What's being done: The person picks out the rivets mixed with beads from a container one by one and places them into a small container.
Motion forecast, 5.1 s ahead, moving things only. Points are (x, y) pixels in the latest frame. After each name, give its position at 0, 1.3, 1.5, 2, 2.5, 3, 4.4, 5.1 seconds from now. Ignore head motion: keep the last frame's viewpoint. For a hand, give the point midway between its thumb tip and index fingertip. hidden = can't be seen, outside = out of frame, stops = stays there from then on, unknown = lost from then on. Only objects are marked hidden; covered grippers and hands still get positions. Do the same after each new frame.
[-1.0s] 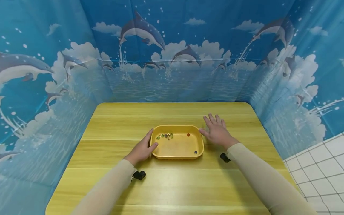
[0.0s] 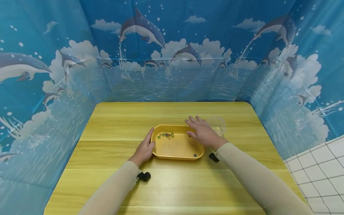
right hand: (191, 127) (174, 139) (174, 140) (174, 141) (175, 142) (175, 142) (175, 142) (177, 137)

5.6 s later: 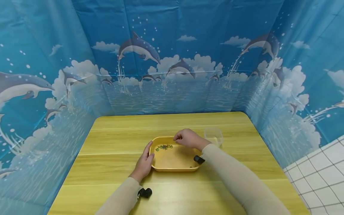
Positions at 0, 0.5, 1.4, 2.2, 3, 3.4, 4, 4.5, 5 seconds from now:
small metal rivet: (175, 141) (184, 135) (204, 130) (210, 131) hidden hidden hidden hidden hidden
right hand: (180, 141) (190, 135) (209, 130) (215, 131) (215, 132) (210, 130) (200, 131) (192, 134) (185, 137)

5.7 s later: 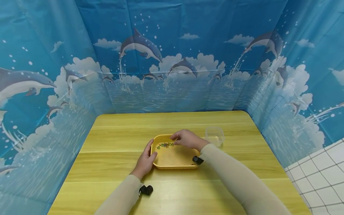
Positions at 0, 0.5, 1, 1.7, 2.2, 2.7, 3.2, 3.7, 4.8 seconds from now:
right hand: (177, 141) (172, 145) (171, 145) (171, 148) (171, 149) stops

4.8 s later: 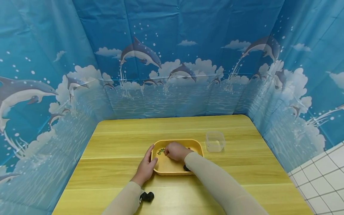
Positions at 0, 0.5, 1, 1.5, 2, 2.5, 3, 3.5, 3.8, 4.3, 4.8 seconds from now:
small metal rivet: (166, 155) (166, 154) (166, 154) (165, 153) (168, 149) (173, 144) (182, 138) (189, 135) (195, 133) (202, 132) (207, 132)
right hand: (172, 156) (172, 155) (171, 154) (171, 153) (174, 149) (178, 144) (187, 138) (195, 135) (200, 134) (207, 133) (212, 133)

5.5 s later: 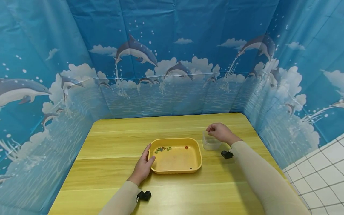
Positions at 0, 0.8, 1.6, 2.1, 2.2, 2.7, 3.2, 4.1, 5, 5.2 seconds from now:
right hand: (212, 132) (213, 132) (199, 134) (189, 137) (188, 137) (180, 140) (174, 143) (169, 148) stops

